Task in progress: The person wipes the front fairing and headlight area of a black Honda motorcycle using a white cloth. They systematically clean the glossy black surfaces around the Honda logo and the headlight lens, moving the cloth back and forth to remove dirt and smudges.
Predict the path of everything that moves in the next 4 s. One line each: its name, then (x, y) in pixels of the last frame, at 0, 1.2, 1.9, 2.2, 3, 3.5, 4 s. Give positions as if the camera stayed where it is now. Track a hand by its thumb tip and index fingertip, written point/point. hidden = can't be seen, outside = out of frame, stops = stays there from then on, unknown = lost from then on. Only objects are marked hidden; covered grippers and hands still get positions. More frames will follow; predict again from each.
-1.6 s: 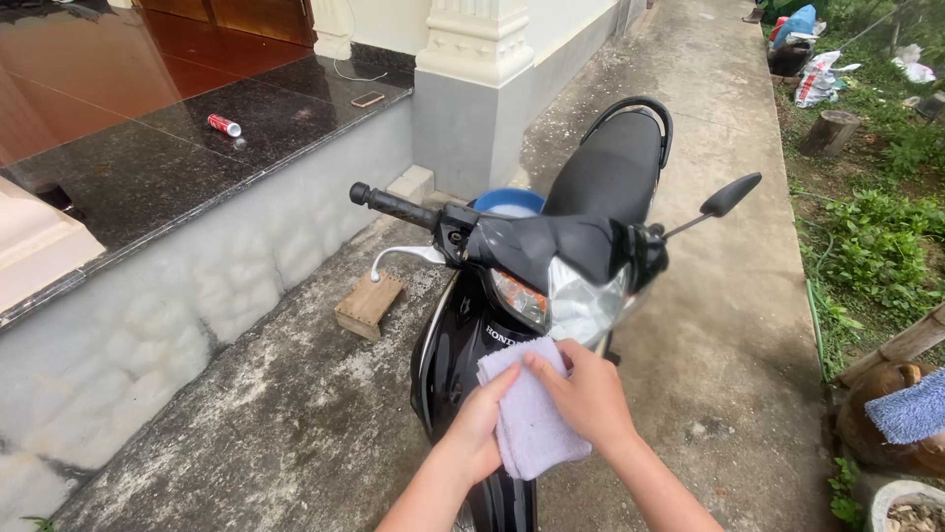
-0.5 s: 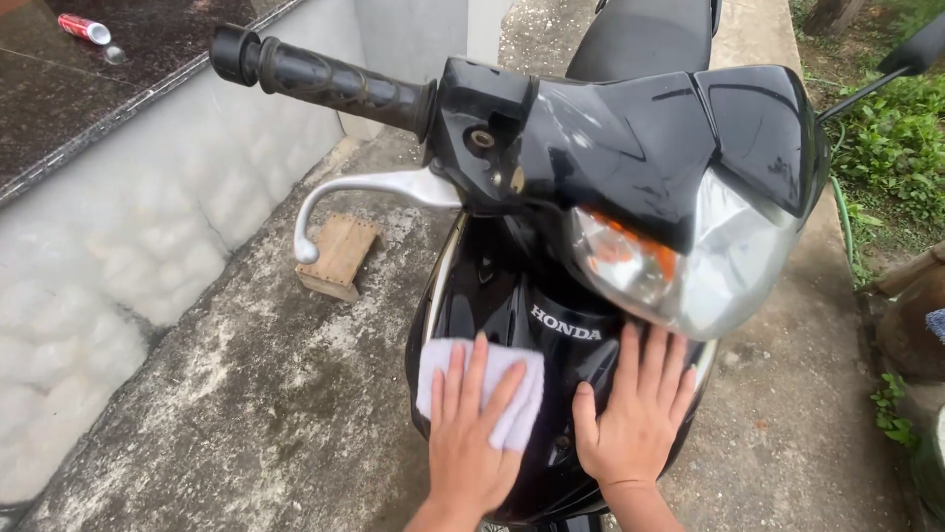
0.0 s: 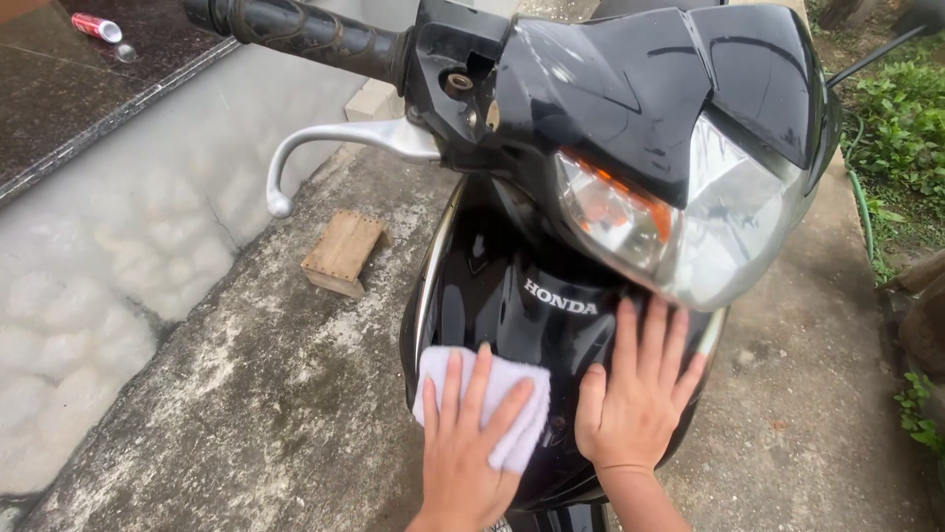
white cleaning cloth: (483, 405) (462, 246) (498, 430) (448, 277) (439, 395) (461, 402) (470, 411)
left hand: (525, 436)/(530, 380) (510, 265)/(511, 212) (539, 459)/(558, 436) (487, 287)/(471, 236) (493, 427)/(470, 370) (514, 449)/(509, 386) (517, 463)/(523, 404)
right hand: (595, 369)/(629, 301) (590, 371)/(641, 322) (626, 386)/(646, 325) (616, 385)/(640, 327) (611, 376)/(644, 321) stops

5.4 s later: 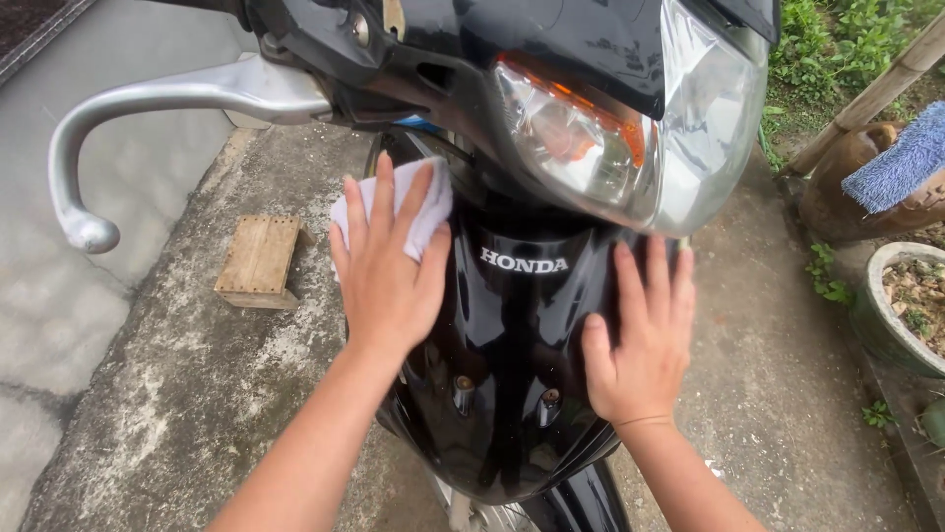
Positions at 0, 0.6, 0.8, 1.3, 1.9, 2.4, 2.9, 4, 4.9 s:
white cleaning cloth: (391, 211) (408, 309) (405, 342) (426, 350) (453, 361) (410, 307) (406, 404) (436, 396) (414, 283)
left hand: (442, 229)/(429, 166) (474, 333)/(449, 262) (453, 359)/(433, 299) unknown

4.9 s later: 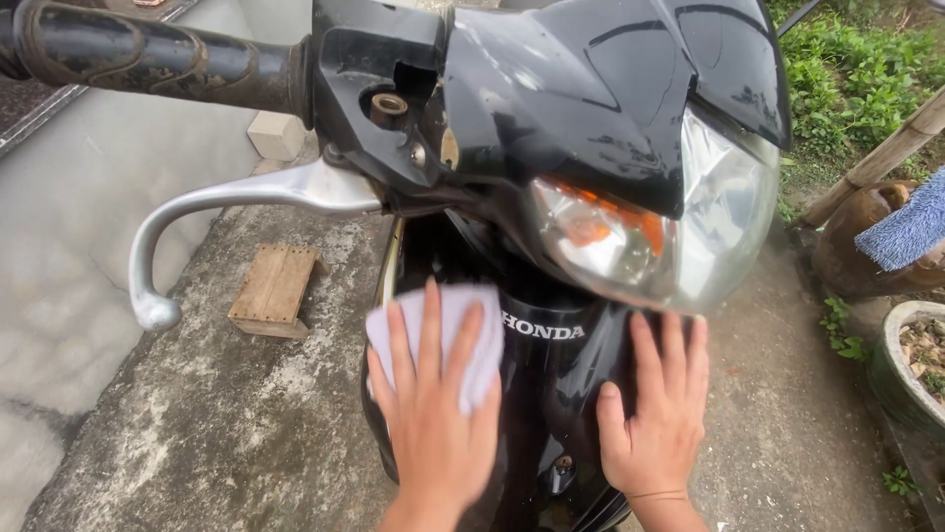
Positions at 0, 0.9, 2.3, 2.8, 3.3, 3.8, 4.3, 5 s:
white cleaning cloth: (436, 343) (413, 269) (467, 455) (451, 462) (436, 468) (421, 475) (431, 484) (432, 299)
left hand: (494, 368)/(477, 305) (458, 302)/(447, 243) (523, 479)/(502, 416) unknown

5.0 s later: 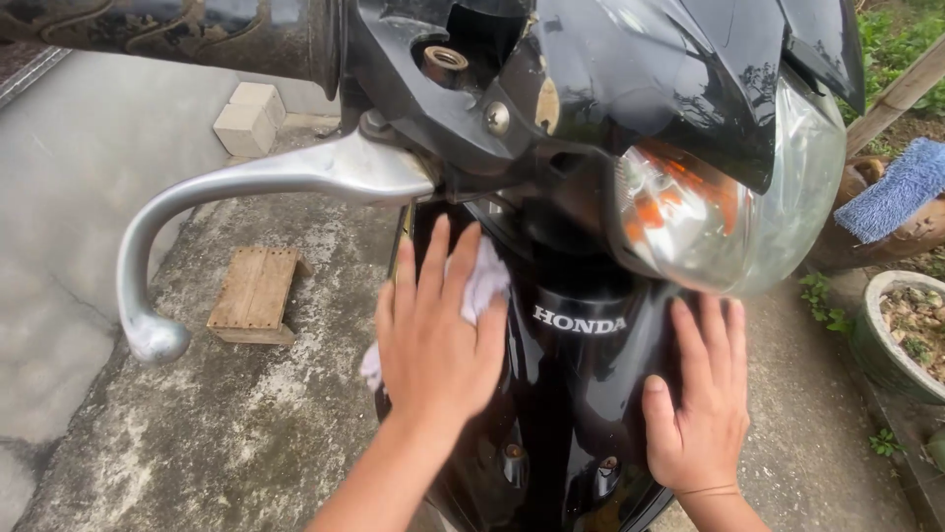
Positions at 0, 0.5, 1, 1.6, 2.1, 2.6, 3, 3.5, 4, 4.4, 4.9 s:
white cleaning cloth: (450, 296) (466, 466) (320, 335) (326, 395) (435, 285) (444, 307) (480, 444) (526, 467) (514, 509) (514, 526) (881, 461)
left hand: (491, 299)/(470, 234) (487, 482)/(495, 413) (298, 361)/(287, 275) (357, 397)/(334, 347) (501, 324)/(487, 256) (511, 348)/(500, 275) (542, 453)/(540, 391) (581, 503)/(588, 419) outside/(565, 506) (578, 524)/(549, 453) (474, 411)/(470, 358)
right hand: (650, 379)/(676, 308) (646, 378)/(673, 308) (646, 379)/(675, 308) (647, 381)/(676, 305) (643, 376)/(674, 304) (646, 378)/(675, 307) (645, 380)/(672, 310) (647, 378)/(675, 308) (645, 377)/(672, 305) outside/(782, 407) (908, 427)/(872, 392)

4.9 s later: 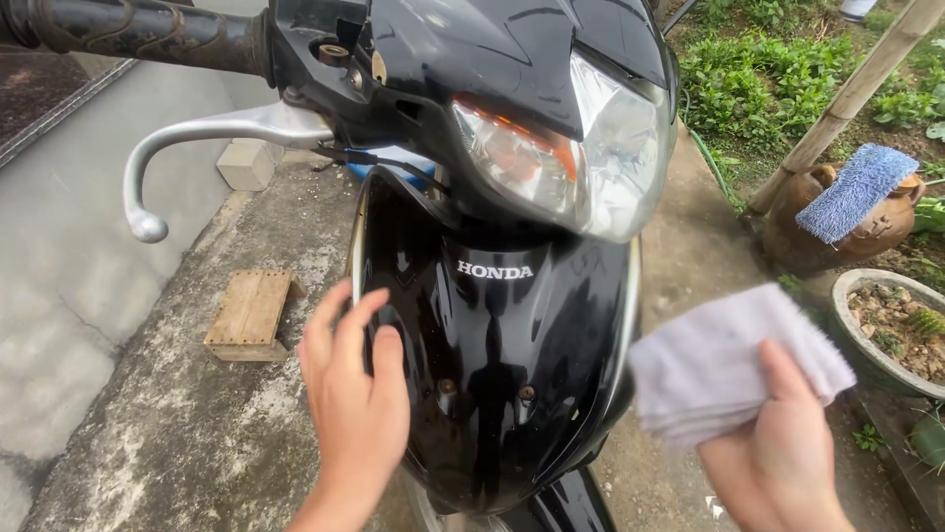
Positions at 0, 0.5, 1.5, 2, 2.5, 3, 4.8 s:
white cleaning cloth: (735, 365) (563, 395) (583, 379) (593, 371) (571, 320) (541, 333) (596, 386)
left hand: (399, 333)/(400, 298) (403, 296)/(377, 253) (404, 305)/(378, 256) (400, 306)/(375, 255) stops
right hand: (748, 331)/(729, 312) (528, 405)/(542, 352) unknown

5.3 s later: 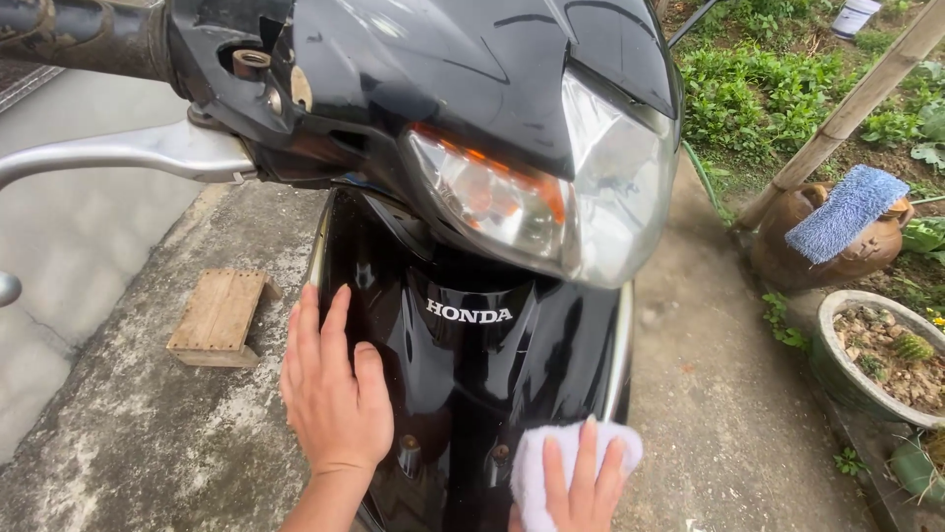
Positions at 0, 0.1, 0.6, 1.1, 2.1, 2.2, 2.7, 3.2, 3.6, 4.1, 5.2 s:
white cleaning cloth: (573, 473) (604, 326) (584, 377) (564, 489) (473, 450) (550, 358) (605, 345) (603, 394) (585, 422) (545, 412) hidden
left hand: (361, 350)/(342, 290) (363, 351)/(343, 292) (383, 348)/(374, 280) (386, 347)/(380, 280) (379, 350)/(374, 279) stops
right hand: (539, 475)/(556, 431) (594, 345)/(602, 280) (539, 407)/(570, 330) (546, 488)/(603, 446) (441, 474)/(430, 406) (498, 408)/(512, 330) (566, 393)/(589, 319) (571, 431)/(591, 362) (563, 434)/(569, 376) (498, 448)/(511, 374) (515, 463)/(517, 404)

